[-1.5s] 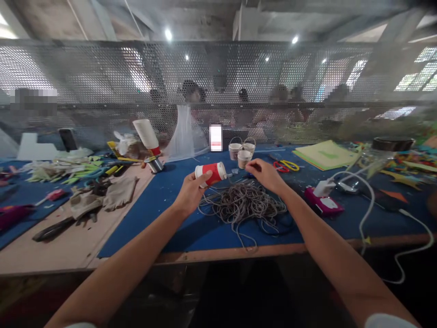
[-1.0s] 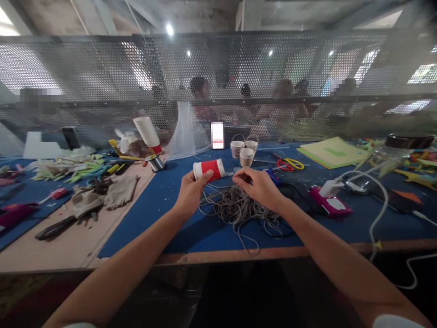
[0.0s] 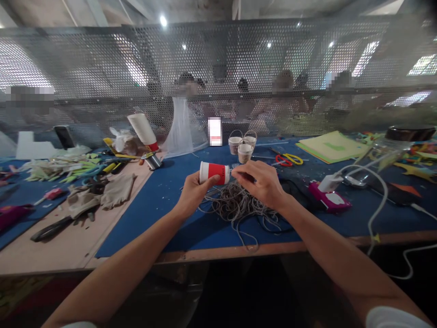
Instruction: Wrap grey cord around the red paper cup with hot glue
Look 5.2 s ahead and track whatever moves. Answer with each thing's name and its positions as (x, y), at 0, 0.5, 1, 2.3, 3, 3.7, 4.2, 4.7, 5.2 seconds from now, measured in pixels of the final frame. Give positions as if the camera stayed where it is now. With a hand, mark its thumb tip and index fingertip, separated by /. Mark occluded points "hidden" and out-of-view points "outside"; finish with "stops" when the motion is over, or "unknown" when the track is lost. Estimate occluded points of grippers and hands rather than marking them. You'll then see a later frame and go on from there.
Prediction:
left hand: (223, 177)/(221, 176) (222, 179)/(221, 178) (223, 180)/(223, 179) (223, 183)/(224, 179) (222, 182)/(224, 177) (218, 174)/(220, 174) (211, 169)/(220, 168) (213, 172)/(222, 170) (214, 172)/(221, 171)
right hand: (237, 175)/(233, 176) (237, 175)/(234, 176) (239, 173)/(235, 174) (239, 172)/(237, 173) (238, 173)/(237, 174) (246, 159)/(238, 161) (228, 192)/(227, 162) (226, 189)/(228, 166) (228, 190)/(228, 168)

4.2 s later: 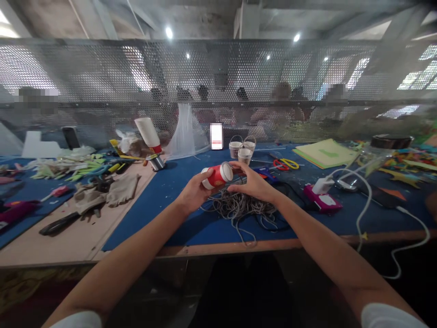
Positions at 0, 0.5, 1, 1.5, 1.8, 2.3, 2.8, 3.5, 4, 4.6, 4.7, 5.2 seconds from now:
red paper cup: (217, 176) (220, 177) (221, 178) (219, 179) (221, 174) (222, 173) (218, 172) (215, 168) stops
blue hot glue gun: (264, 173) (264, 173) (264, 173) (264, 173) (264, 173) (264, 173) (264, 173) (264, 173) (262, 172) (260, 171) (259, 171) (261, 144)
right hand: (228, 190)/(228, 163) (226, 187)/(229, 167) (228, 188)/(229, 168) (229, 188)/(227, 169) (231, 183)/(230, 165) (234, 180)/(232, 166) (241, 175)/(232, 166) (242, 172)/(235, 176) (248, 160)/(247, 158) (263, 175)/(270, 176) (263, 174)/(269, 177) (269, 151)/(269, 151)

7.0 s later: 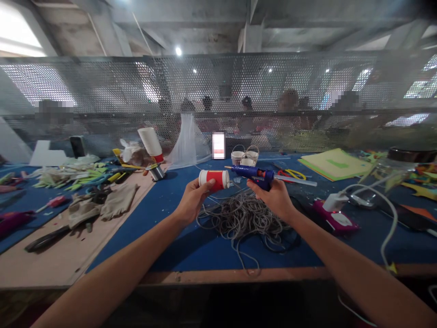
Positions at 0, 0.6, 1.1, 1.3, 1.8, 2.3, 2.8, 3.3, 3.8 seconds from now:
red paper cup: (214, 179) (214, 180) (210, 178) (210, 178) (209, 178) (217, 184) (219, 187) (213, 181) (211, 179)
blue hot glue gun: (255, 174) (256, 177) (250, 182) (251, 182) (249, 183) (254, 176) (250, 178) (251, 178) (251, 183)
right hand: (248, 184)/(251, 188) (248, 186)/(250, 192) (244, 191)/(246, 189) (245, 191)/(247, 189) (244, 191)/(247, 187) (245, 188)/(243, 186) (244, 190)/(238, 187) (244, 190)/(240, 188) (245, 191)/(249, 190)

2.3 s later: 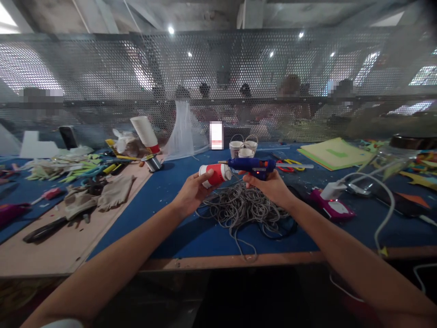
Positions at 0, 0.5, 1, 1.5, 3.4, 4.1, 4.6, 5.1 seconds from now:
red paper cup: (214, 174) (216, 177) (210, 171) stops
blue hot glue gun: (253, 166) (249, 168) (249, 167) (249, 173) hidden (245, 175) stops
left hand: (214, 171)/(217, 170) (214, 171)/(222, 169) (210, 167)/(213, 166) (206, 165)/(210, 163) (206, 164)/(208, 164) (205, 163)/(208, 163) (206, 165)/(209, 165) (208, 166)/(211, 165)

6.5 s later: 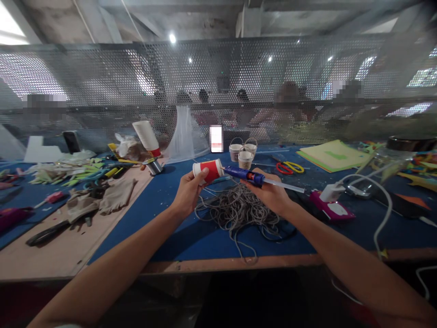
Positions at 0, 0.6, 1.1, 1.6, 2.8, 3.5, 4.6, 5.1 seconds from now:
red paper cup: (208, 171) (207, 171) (209, 174) (209, 175) (212, 175) (213, 177) (216, 179) (217, 179)
blue hot glue gun: (247, 175) (247, 177) (250, 162) (257, 172) hidden hidden hidden hidden
left hand: (209, 169)/(212, 167) (207, 168)/(210, 167) (207, 169)/(210, 169) (207, 169)/(210, 170) (215, 175)/(215, 173) (218, 179)/(219, 176) (221, 181)/(221, 179) (221, 181)/(221, 179)
right hand: (244, 182)/(250, 184) (243, 184)/(248, 185) (254, 170)/(251, 176) (259, 173)/(270, 182) (234, 181)/(232, 180) (232, 177)/(230, 177) (234, 174)/(234, 175) (235, 174)/(234, 175)

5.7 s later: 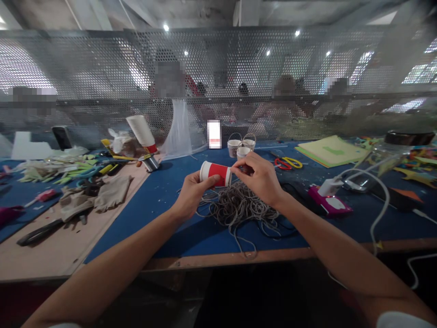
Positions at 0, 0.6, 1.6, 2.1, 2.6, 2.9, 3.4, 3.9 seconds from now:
left hand: (220, 177)/(220, 175) (221, 177)/(220, 176) (220, 178)/(220, 176) (220, 179)/(220, 176) (214, 170)/(217, 171) (218, 173)/(221, 171) (218, 174)/(219, 172) (215, 171)/(215, 170)
right hand: (235, 169)/(234, 170) (234, 169)/(234, 170) (235, 169)/(235, 170) (235, 168)/(235, 169) (241, 159)/(237, 159) (233, 165)/(229, 168) (233, 171)/(230, 164) (262, 174)/(269, 175)

